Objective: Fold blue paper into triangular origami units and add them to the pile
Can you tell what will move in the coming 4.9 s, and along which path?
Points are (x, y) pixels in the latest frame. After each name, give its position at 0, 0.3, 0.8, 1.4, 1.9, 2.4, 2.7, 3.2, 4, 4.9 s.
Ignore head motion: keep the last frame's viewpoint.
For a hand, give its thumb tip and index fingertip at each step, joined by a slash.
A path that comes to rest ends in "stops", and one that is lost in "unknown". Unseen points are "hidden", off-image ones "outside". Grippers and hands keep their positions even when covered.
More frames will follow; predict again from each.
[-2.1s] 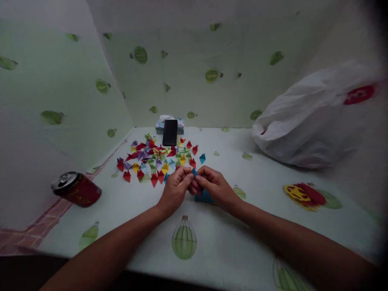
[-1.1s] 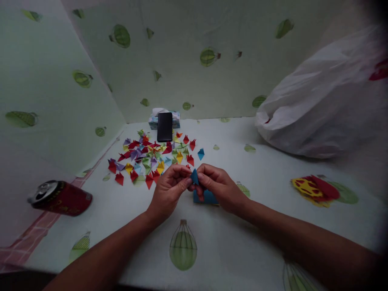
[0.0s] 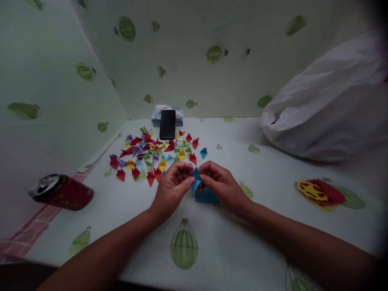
left hand: (197, 179)/(191, 171) (196, 178)/(190, 170) (197, 179)/(190, 174) (197, 179)/(192, 173) (196, 179)/(192, 174) (198, 181)/(195, 179) stops

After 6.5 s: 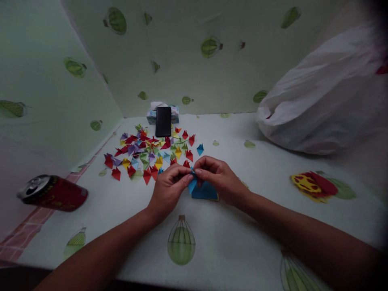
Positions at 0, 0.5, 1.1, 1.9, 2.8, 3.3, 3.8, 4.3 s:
right hand: (192, 170)/(196, 172) (193, 171)/(195, 172) (199, 170)/(197, 174) (199, 174)/(194, 177) (196, 174)/(193, 180) (196, 170)/(194, 173) stops

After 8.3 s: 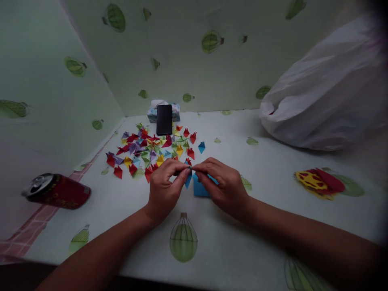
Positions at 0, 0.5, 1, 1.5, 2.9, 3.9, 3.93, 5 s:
left hand: (189, 169)/(192, 170) (189, 169)/(191, 172) (192, 171)/(192, 174) (192, 168)/(191, 167) (193, 171)/(193, 175) (197, 175)/(192, 173) stops
right hand: (199, 172)/(190, 173) (196, 172)/(191, 175) (199, 170)/(196, 174) (200, 166)/(197, 167) (195, 170)/(197, 176) (196, 170)/(199, 176) (197, 170)/(199, 176) (196, 170)/(196, 174)

